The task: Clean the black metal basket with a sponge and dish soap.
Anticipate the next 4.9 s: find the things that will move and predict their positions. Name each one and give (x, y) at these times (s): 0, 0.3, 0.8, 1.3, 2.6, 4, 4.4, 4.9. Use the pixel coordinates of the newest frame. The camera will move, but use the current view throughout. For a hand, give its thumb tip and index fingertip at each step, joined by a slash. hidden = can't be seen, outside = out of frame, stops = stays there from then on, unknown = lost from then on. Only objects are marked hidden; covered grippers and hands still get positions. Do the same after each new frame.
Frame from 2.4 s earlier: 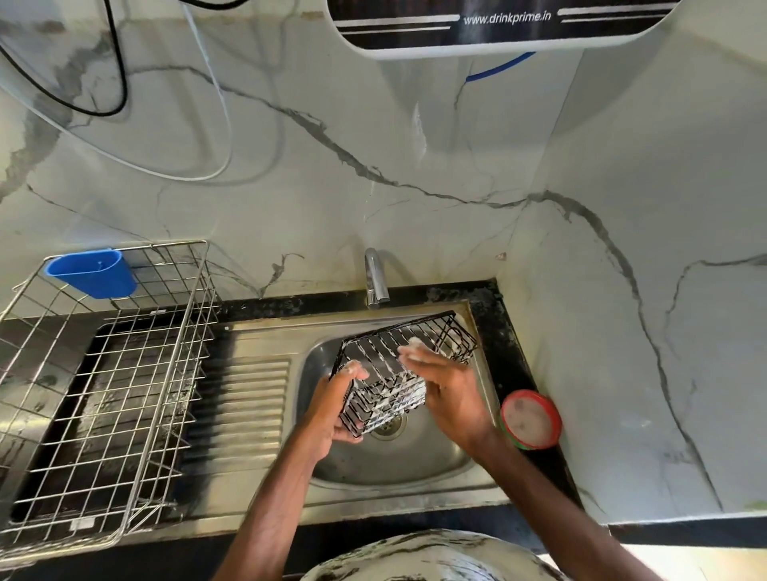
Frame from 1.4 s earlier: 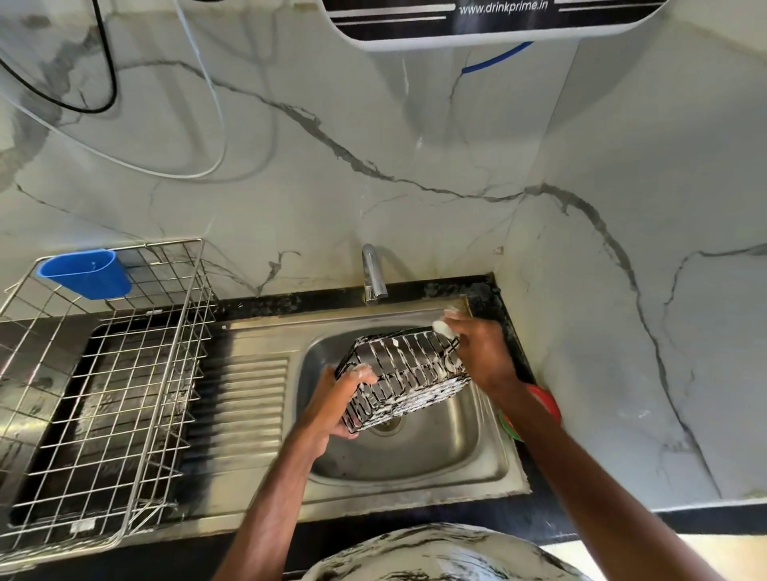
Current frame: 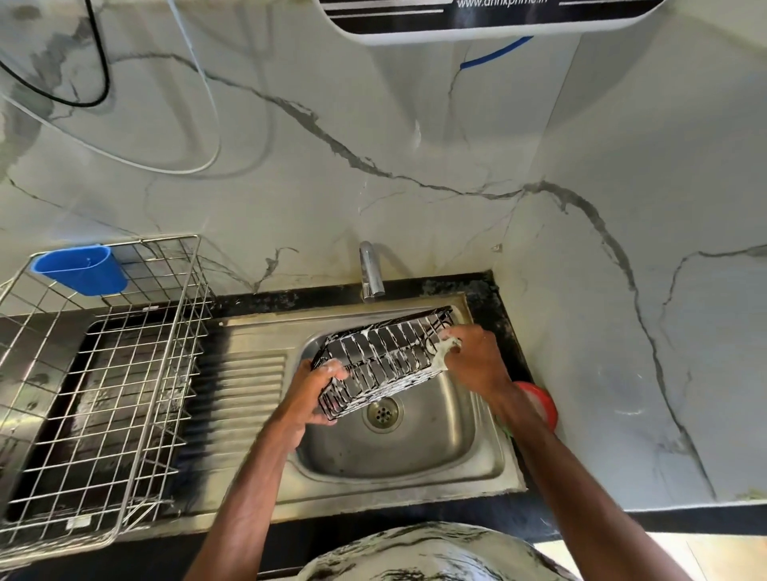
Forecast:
black wire basket: (383, 363) (389, 373) (390, 382) (406, 394) (400, 394) (393, 389) (387, 387) (386, 390)
pale soapy sponge: (445, 350) (433, 350) (420, 372) (420, 393) (397, 361) (427, 339) (419, 347) (420, 347)
left hand: (347, 361)/(340, 369) (340, 372)/(340, 376) (356, 371)/(331, 369) (412, 383)/(386, 386) (389, 381)/(385, 394) (377, 381)/(380, 390) (369, 380)/(375, 386) (365, 380)/(368, 390)
right hand: (456, 352)/(442, 339) (449, 342)/(435, 336) (437, 357)/(425, 352) (430, 368)/(426, 367) (423, 390)/(399, 378) (445, 340)/(423, 318) (436, 341)/(411, 323) (439, 337)/(414, 319)

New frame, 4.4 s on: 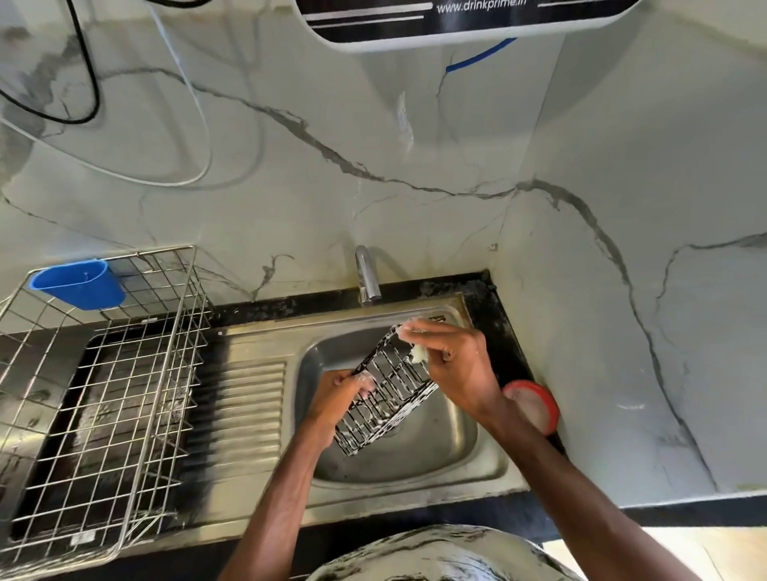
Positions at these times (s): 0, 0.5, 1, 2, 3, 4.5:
pale soapy sponge: (416, 350) (417, 349) (451, 337) (432, 347) (412, 342) (441, 316)
left hand: (368, 384)/(374, 390) (364, 384)/(367, 394) (358, 383)/(359, 381) (364, 387)/(364, 389) (364, 383)/(364, 385) (371, 378)/(374, 379)
right hand: (434, 342)/(407, 326) (436, 338)/(410, 321) (470, 349)/(448, 323) (455, 352)/(430, 333) (427, 343)/(405, 330) (452, 323)/(442, 308)

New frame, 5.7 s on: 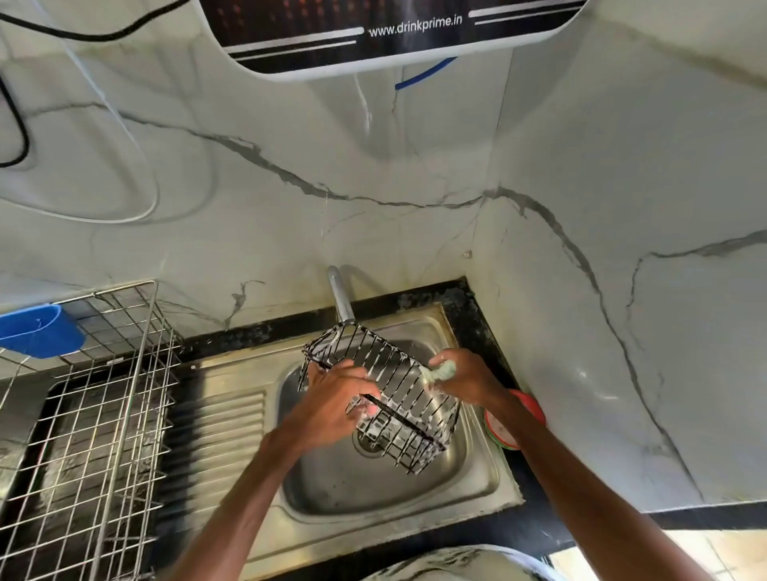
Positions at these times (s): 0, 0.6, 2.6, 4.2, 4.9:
black wire basket: (383, 395) (367, 415) (344, 416) (353, 434) (328, 433)
pale soapy sponge: (437, 373) (417, 389) (388, 362) (381, 377) (373, 381)
left hand: (371, 406)/(380, 393) (324, 436)/(339, 390) (305, 360)/(326, 363) (312, 353)/(330, 366) (321, 361)/(307, 393)
right hand: (430, 393)/(433, 370) (413, 397)/(409, 392) (395, 349)/(386, 351) (387, 367)/(375, 365) (400, 365)/(379, 379)

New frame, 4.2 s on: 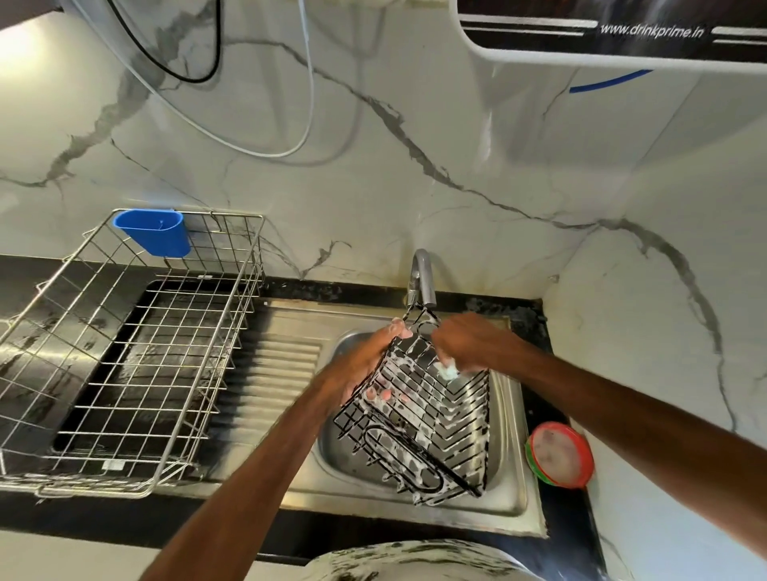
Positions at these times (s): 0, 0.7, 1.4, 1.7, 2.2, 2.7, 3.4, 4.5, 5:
black wire basket: (417, 410) (395, 401) (385, 380) (381, 362) (398, 358) (397, 374) (379, 406) (376, 386) (370, 370)
pale soapy sponge: (447, 368) (437, 369) (421, 367) (413, 399) (420, 420) (415, 436) (429, 361) (384, 437) (377, 440)
left hand: (406, 323)/(408, 341) (413, 332)/(379, 358) (407, 317)/(368, 320) (398, 312)/(357, 308) (418, 314)/(370, 301) (417, 332)/(381, 310) (401, 345)/(380, 360) (387, 345)/(365, 318) (360, 353)/(341, 313)
right hand: (456, 360)/(444, 355) (469, 362)/(444, 369) (451, 366)/(428, 361) (444, 425)/(414, 422) (459, 455)/(419, 449) (451, 476)/(417, 471) (445, 387)/(423, 369) (416, 440)/(383, 436) (399, 459)/(371, 437)

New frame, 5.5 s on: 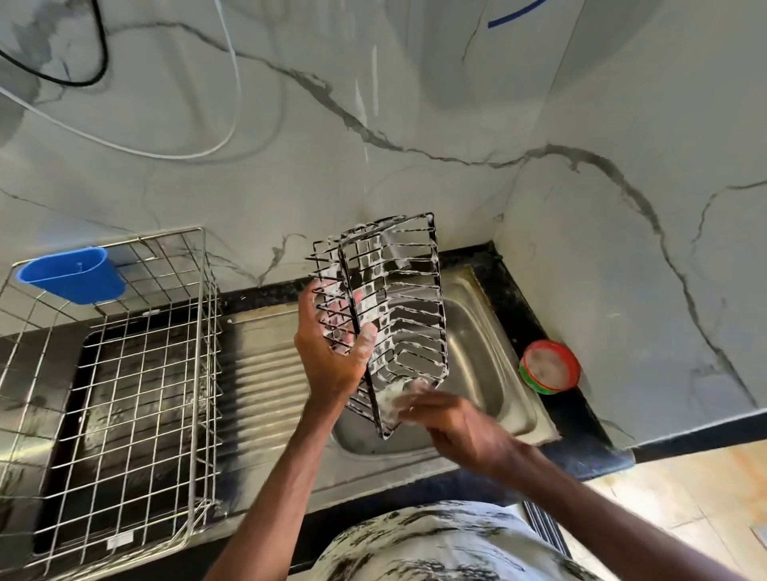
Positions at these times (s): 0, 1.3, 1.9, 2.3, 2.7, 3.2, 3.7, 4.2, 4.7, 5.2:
black wire basket: (383, 319) (396, 319) (399, 324) (398, 323) (376, 311) (372, 317) (368, 320) (367, 308) (372, 314) (374, 383)
pale soapy sponge: (398, 398) (391, 398) (401, 379) (390, 406) (400, 391) (410, 381) (431, 367) (419, 357) (442, 306) (415, 301)
left hand: (373, 310)/(333, 284) (373, 315)/(339, 281) (378, 321)/(342, 288) (376, 318)/(341, 289) (356, 312)/(325, 278) (351, 315)/(319, 281) (337, 341)/(307, 289) (370, 374)/(292, 311) (270, 343)/(318, 343) (310, 341)/(331, 351)
right hand: (429, 413)/(394, 407) (405, 388)/(393, 381) (414, 397)/(405, 377) (395, 404)/(382, 399) (433, 393)/(409, 384) (423, 377)/(408, 376) (436, 371)/(426, 354) (424, 367)/(413, 357) (457, 312)/(455, 323) (440, 301)/(415, 287)

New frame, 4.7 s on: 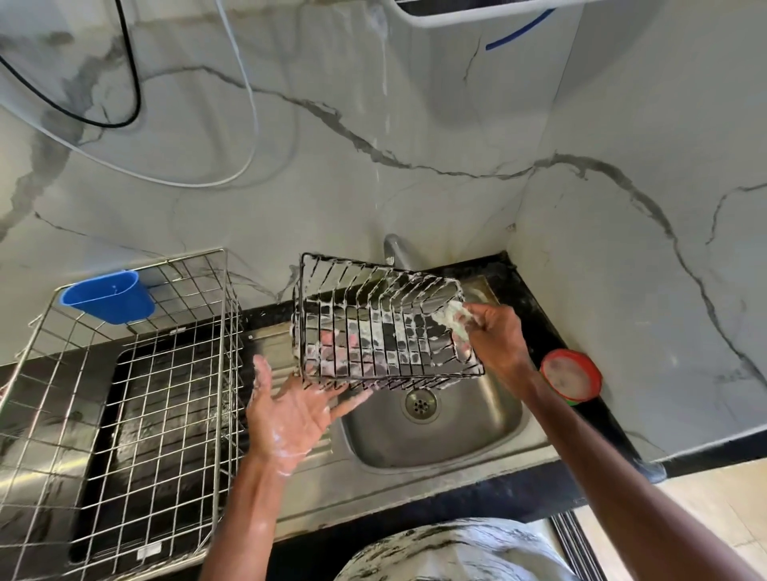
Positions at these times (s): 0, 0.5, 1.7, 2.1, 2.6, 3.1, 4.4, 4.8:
black wire basket: (383, 326) (388, 393) (399, 392) (400, 387) (399, 379) (390, 372) (402, 384) (398, 385)
pale soapy sponge: (453, 316) (425, 312) (425, 360) (425, 365) (424, 392) (423, 422) (415, 383) (453, 451)
left hand: (286, 355)/(333, 356) (323, 352)/(345, 363) (408, 371)/(362, 348) (395, 367)/(361, 344) (396, 358)/(354, 339) (376, 350)/(363, 351) (391, 376)/(373, 368) (369, 374)/(382, 381)
right hand: (468, 322)/(466, 333) (450, 311)/(426, 299) (442, 371)/(418, 359) (446, 362)/(428, 363) (435, 397)/(424, 397) (425, 450)/(424, 456) (421, 387)/(415, 384) (463, 437)/(439, 448)

